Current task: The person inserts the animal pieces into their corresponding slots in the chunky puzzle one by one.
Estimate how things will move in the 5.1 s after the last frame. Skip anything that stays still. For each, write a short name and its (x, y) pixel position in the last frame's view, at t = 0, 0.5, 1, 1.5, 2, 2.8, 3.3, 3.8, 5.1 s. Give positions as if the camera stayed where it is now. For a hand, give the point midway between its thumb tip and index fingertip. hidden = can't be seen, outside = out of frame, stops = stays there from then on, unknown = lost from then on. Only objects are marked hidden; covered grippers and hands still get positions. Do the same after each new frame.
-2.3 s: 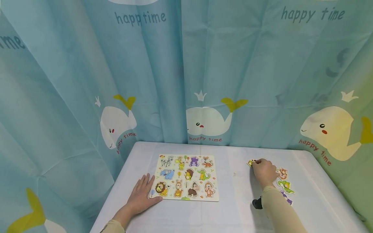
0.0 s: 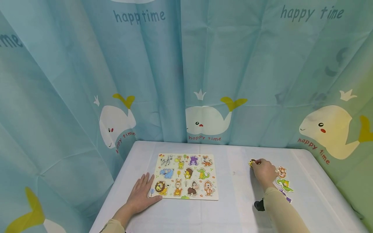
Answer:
brown and yellow bird puzzle piece: (252, 162) (247, 161) (238, 161) (226, 163) (215, 166) (199, 169) (190, 170) (187, 172) (187, 172)
right hand: (257, 166) (251, 164) (241, 163) (229, 165) (218, 168) (200, 170) (192, 171) (189, 174) (189, 175)

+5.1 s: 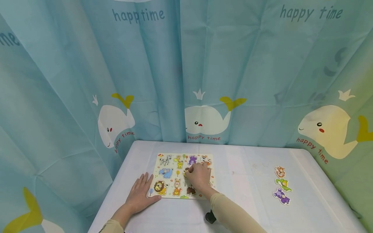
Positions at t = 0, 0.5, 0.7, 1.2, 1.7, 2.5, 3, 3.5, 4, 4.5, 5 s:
right hand: (188, 175) (187, 175) (187, 175) (189, 175) (195, 171) (214, 167) (235, 166) (255, 168) (275, 169) (283, 172) (284, 172)

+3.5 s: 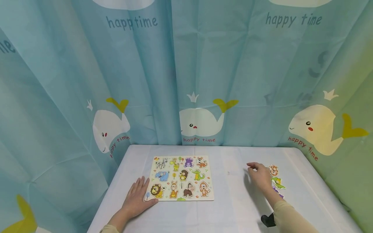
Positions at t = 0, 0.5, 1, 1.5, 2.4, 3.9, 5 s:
orange monkey puzzle piece: (274, 171) (273, 170) (273, 169) (272, 169) (271, 170) (254, 167) (254, 167)
right hand: (249, 167) (269, 167) (276, 170) (277, 170) (276, 170) (259, 169) (258, 169)

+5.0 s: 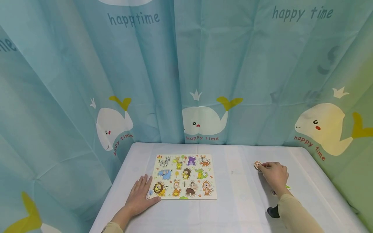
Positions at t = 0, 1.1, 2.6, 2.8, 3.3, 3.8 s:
orange monkey puzzle piece: (258, 166) (258, 167) (236, 168) (230, 170) (221, 175) (216, 179)
right hand: (262, 168) (261, 169) (238, 169) (232, 171) (223, 176) (218, 181)

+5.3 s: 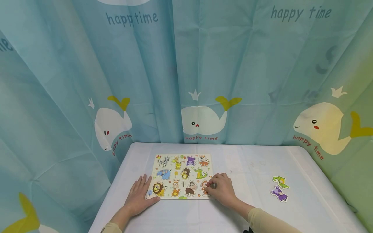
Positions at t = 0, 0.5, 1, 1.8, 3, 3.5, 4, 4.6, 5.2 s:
green crocodile puzzle piece: (280, 182) (280, 182) (280, 182) (280, 182) hidden (280, 181) (280, 180) (279, 179) (266, 173)
right hand: (206, 189) (206, 190) (206, 190) (216, 184) (278, 177) (283, 183) (283, 183) (284, 181) (272, 175)

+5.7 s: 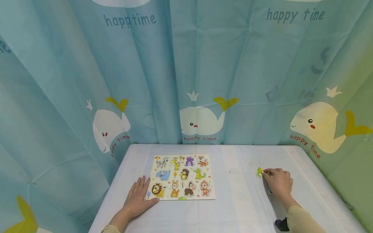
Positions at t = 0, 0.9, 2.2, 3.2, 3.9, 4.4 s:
green crocodile puzzle piece: (261, 172) (259, 172) (258, 172) (257, 171) (239, 166) (222, 167)
right hand: (265, 175) (265, 175) (263, 175) (263, 173) (243, 168) (225, 168)

